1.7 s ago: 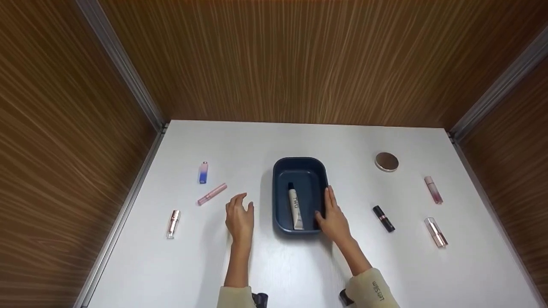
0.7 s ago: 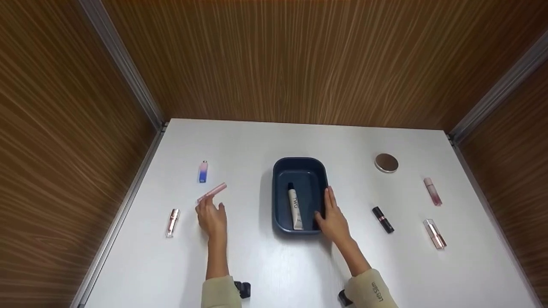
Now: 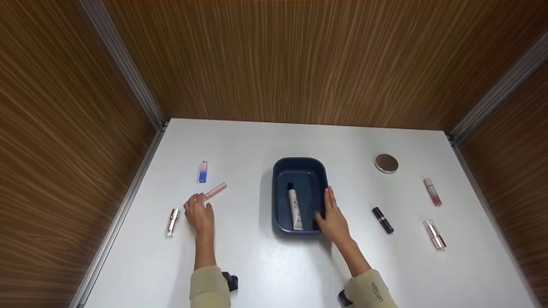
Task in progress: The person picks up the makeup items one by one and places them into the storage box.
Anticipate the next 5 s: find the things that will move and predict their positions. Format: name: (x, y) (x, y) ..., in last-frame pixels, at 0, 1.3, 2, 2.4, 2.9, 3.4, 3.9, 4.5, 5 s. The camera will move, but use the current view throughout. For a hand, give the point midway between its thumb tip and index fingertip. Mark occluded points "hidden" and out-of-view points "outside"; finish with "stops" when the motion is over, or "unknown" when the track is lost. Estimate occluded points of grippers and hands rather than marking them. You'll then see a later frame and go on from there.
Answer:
slim pink makeup pen: (212, 193) (211, 191) (211, 191) (212, 192) (215, 192) (223, 194) (228, 195) (231, 196) (236, 196)
left hand: (211, 197) (211, 197) (212, 194) (213, 195) (215, 198) (223, 199) (228, 200) (232, 201) (236, 201)

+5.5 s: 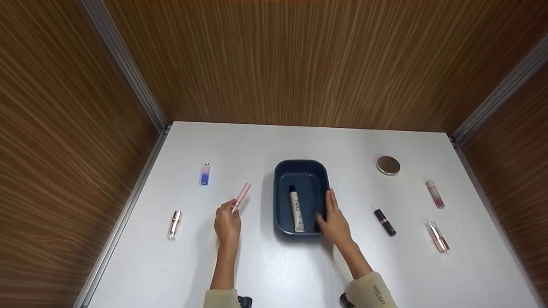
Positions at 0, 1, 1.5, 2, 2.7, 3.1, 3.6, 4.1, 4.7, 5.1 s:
slim pink makeup pen: (241, 198) (254, 201) (264, 204) (270, 208) (275, 209) (279, 210) (283, 209) (286, 208) (290, 212) (286, 216)
left hand: (241, 203) (255, 206) (264, 208) (270, 212) (276, 213) (279, 215) (283, 214) (286, 213) (292, 211) (291, 211)

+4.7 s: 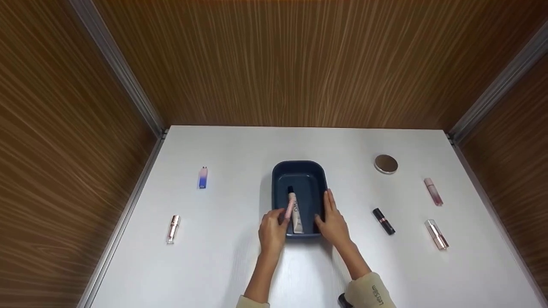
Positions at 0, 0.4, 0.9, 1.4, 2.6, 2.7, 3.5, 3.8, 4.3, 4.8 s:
left hand: (290, 212) (289, 212) (286, 211) (271, 203) (231, 189) (230, 188) (213, 185) stops

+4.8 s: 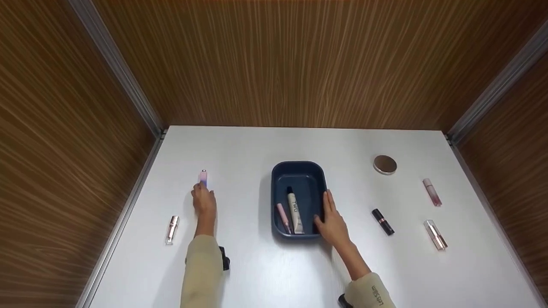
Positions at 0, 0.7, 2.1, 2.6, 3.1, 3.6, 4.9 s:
pink and blue gradient lip gloss: (203, 180) (205, 181) (214, 185) (220, 183) (225, 182) (228, 185) (235, 190)
left hand: (212, 185) (214, 184) (219, 186) (223, 184) (228, 182) (230, 185) (238, 191)

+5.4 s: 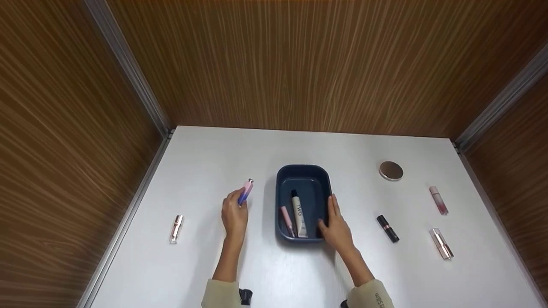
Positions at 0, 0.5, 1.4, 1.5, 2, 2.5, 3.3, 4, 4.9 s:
pink and blue gradient lip gloss: (246, 192) (250, 194) (266, 200) (267, 201) (276, 203) (284, 207) (290, 224) stops
left hand: (249, 193) (254, 194) (269, 201) (271, 201) (279, 203) (288, 206) (295, 212) (293, 211) (281, 207)

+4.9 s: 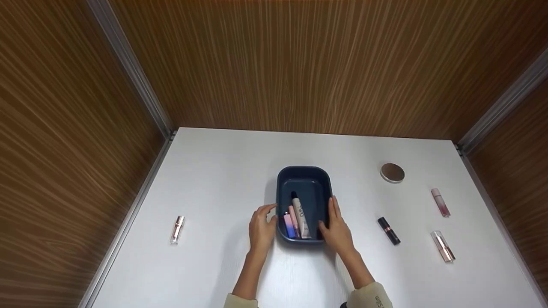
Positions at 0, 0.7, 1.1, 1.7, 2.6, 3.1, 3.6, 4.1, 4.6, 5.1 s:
left hand: (281, 208) (272, 210) (258, 209) (239, 210) (209, 218) (195, 220) (184, 224) (180, 231) (184, 228) (190, 228)

